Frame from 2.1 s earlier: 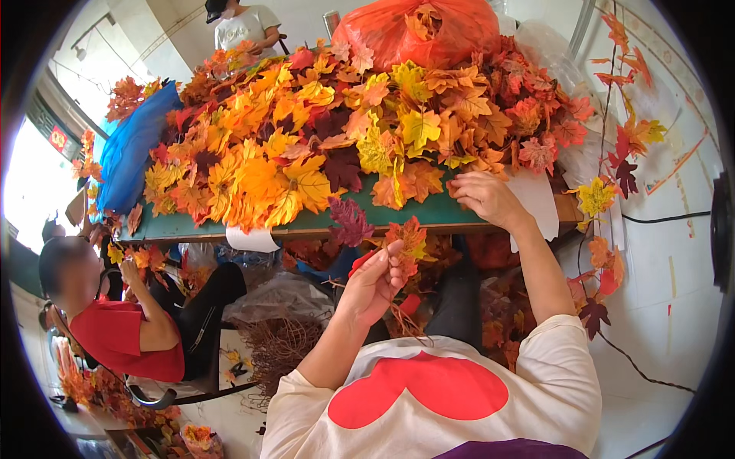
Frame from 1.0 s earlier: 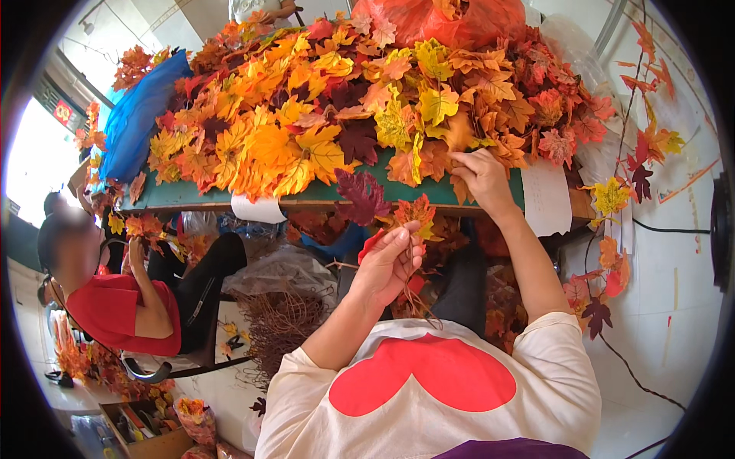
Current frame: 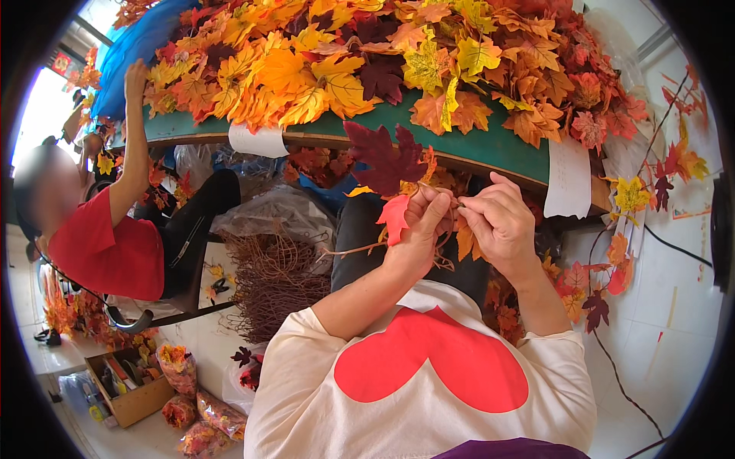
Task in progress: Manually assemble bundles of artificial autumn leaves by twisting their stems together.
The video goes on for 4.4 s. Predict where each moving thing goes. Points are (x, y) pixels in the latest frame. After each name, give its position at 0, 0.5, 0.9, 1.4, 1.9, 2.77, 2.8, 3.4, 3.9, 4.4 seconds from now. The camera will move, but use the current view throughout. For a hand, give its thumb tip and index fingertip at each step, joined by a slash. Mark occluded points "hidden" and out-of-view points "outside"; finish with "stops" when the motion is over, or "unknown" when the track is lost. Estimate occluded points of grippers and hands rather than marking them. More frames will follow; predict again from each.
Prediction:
wire garland branch with autumn leaves: (404, 189) (408, 193) (410, 198) (415, 199) (422, 196) (435, 190) (437, 189) (422, 198) (422, 192) (395, 176)
orange maple leaf: (466, 239) (467, 239) (463, 242) (467, 248) (468, 244) (482, 193) (483, 192) (411, 199) (399, 167) (378, 175)
left hand: (444, 194)/(445, 197) (452, 200)/(450, 204) (454, 199)/(453, 201) (457, 200)/(459, 202) (449, 222)/(457, 195) (437, 211)/(448, 205) (433, 207)/(446, 202) (408, 212)/(417, 202) (426, 202)/(431, 202) (395, 187)/(403, 179)
right hand: (466, 210)/(469, 202) (471, 215)/(473, 204) (467, 214)/(469, 207) (470, 207)/(474, 205) (468, 210)/(469, 206) (454, 173)/(454, 182) (455, 172)/(454, 180) (433, 202)/(435, 186) (418, 186)/(417, 173) (452, 90)/(451, 105)

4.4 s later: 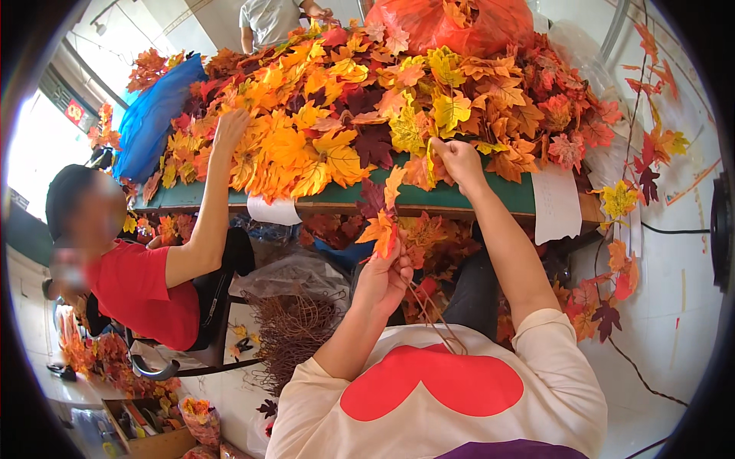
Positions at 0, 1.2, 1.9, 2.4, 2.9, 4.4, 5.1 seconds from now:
wire garland branch with autumn leaves: (393, 232) (400, 242) (400, 242) (398, 242) (401, 241) (401, 251) (412, 255)
orange maple leaf: (378, 233) (389, 242) (400, 245) (399, 247) (404, 254) (403, 272) (420, 282)
yellow maple leaf: (431, 161) (441, 294) (436, 294) (434, 295) (435, 299) (439, 307) (442, 314)
left hand: (393, 241)/(400, 234) (397, 239)/(408, 235) (407, 253)/(414, 247) (406, 253)/(416, 245) (412, 257)/(416, 246) (408, 264)/(411, 258) (403, 262)/(426, 262)
right hand: (435, 146)/(437, 160) (432, 264)/(438, 258) (429, 262)/(434, 256) (429, 261)/(434, 256) (430, 264)/(436, 257) (436, 271)/(444, 267) (436, 277)/(443, 268)

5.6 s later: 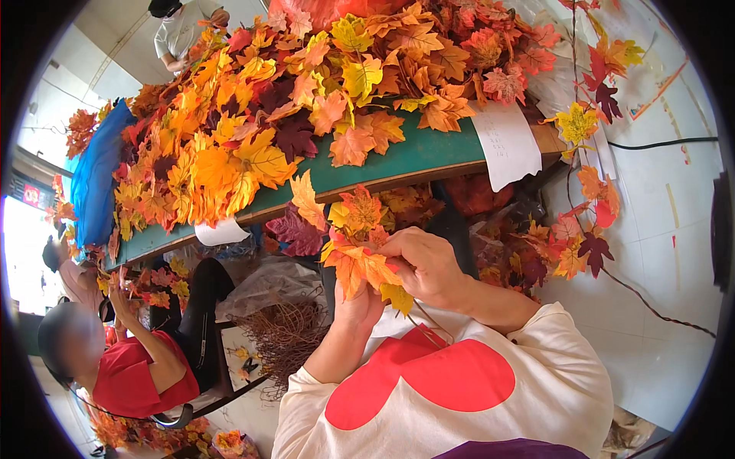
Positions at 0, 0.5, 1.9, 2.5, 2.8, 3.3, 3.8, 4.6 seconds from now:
wire garland branch with autumn leaves: (350, 239) (360, 242) (370, 227) (379, 215) (362, 216) (338, 218) (336, 217) (358, 216)
orange maple leaf: (359, 266) (375, 274) (389, 207) (383, 197) hidden hidden hidden hidden
yellow maple leaf: (399, 297) (408, 302) (416, 251) (415, 233) hidden hidden hidden hidden
left hand: (361, 263)/(363, 248) (363, 258)/(373, 255) (381, 235)/(386, 227) (403, 267)/(406, 253) (370, 242)/(372, 229) (357, 226)/(359, 219) (346, 221)/(349, 212) (361, 237)/(360, 222)
right hand: (388, 263)/(386, 252) (393, 261)/(393, 253) (389, 214)/(381, 210) (383, 200)/(378, 200) (404, 178)/(402, 166) (398, 269)/(402, 264) (459, 256)/(448, 245) (518, 59)/(517, 54)

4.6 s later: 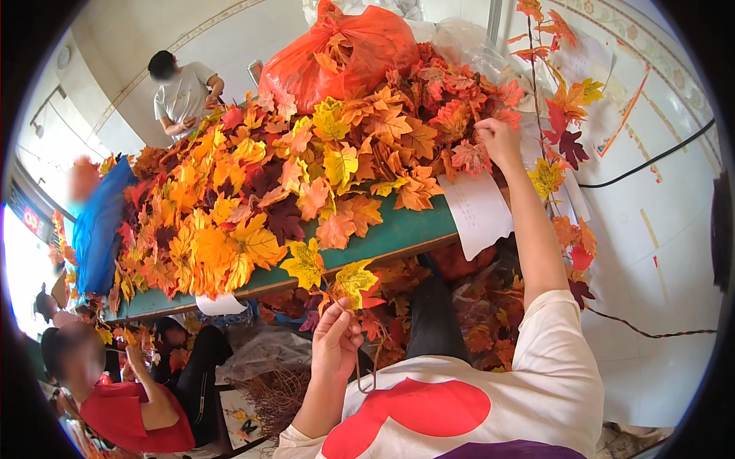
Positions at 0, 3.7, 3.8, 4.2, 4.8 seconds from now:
wire garland branch with autumn leaves: (342, 296) (287, 334) (289, 338) (292, 360) (280, 390)
left hand: (345, 314)/(345, 300) (240, 359)/(246, 338) (235, 367)/(241, 347) (209, 406)/(213, 387) outside

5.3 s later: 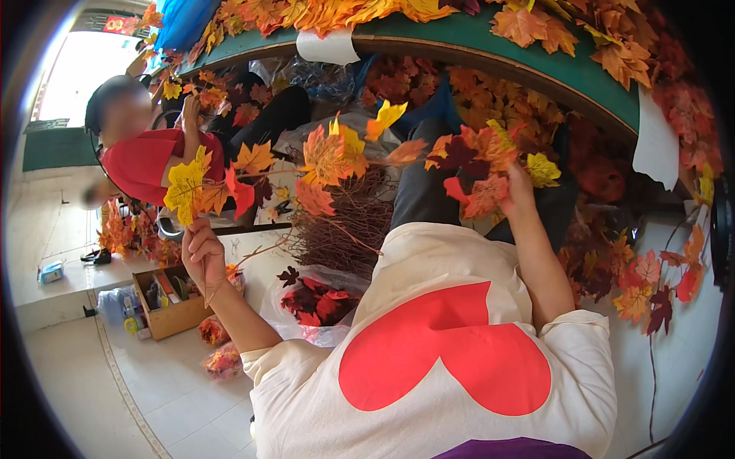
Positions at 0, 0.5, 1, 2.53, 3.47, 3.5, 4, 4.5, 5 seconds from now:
wire garland branch with autumn leaves: (345, 163) (382, 155) (393, 150) (473, 161) (359, 174) (359, 173) (388, 176) (391, 179) (418, 176)
left hand: (185, 227)/(191, 217) (214, 206)/(219, 196) (232, 203)/(238, 194) (398, 164)/(408, 152) (291, 208)/(295, 213) (287, 210)/(291, 215) (282, 221)/(281, 222) (278, 230)/(279, 229) (279, 221)/(282, 223)
right hand: (507, 155)/(498, 150) (563, 157)/(555, 148) (569, 155)/(564, 150) (579, 137)/(571, 138) (412, 213)/(407, 217) (421, 213)/(416, 218) (505, 176)/(499, 173) (477, 161)/(471, 169) (519, 167)/(515, 163)

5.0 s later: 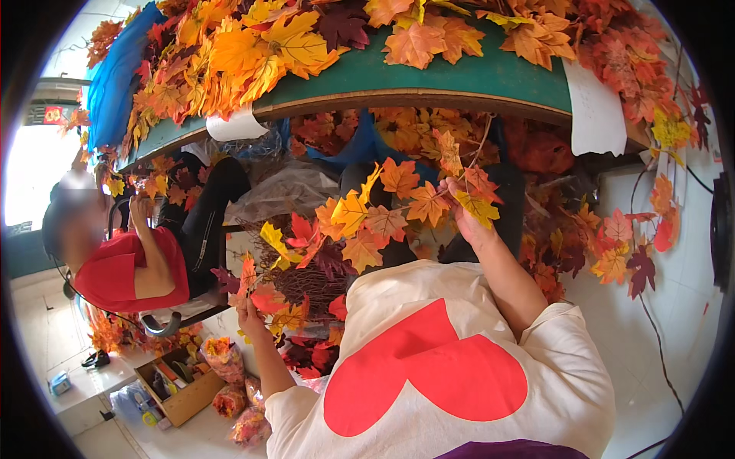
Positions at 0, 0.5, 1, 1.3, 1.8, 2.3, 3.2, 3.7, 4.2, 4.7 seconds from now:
wire garland branch with autumn leaves: (358, 224) (364, 221) (368, 224) (371, 224) (372, 228) (385, 227) (367, 211) (364, 222) (374, 225) (371, 228)
left hand: (248, 299)/(251, 300) (249, 292)/(253, 293) (252, 293)/(256, 293) (252, 292)/(256, 293) (256, 294)/(259, 295) (267, 284)/(271, 285) (278, 292)/(278, 298) stops
right hand: (454, 184)/(450, 181) (479, 175)/(468, 170) (480, 177)/(469, 174) (483, 179)/(470, 176) (484, 181)/(473, 176) (512, 185)/(503, 178) (446, 232)/(443, 215) (438, 212)/(437, 204) (460, 197)/(456, 189) (452, 208)/(447, 189)

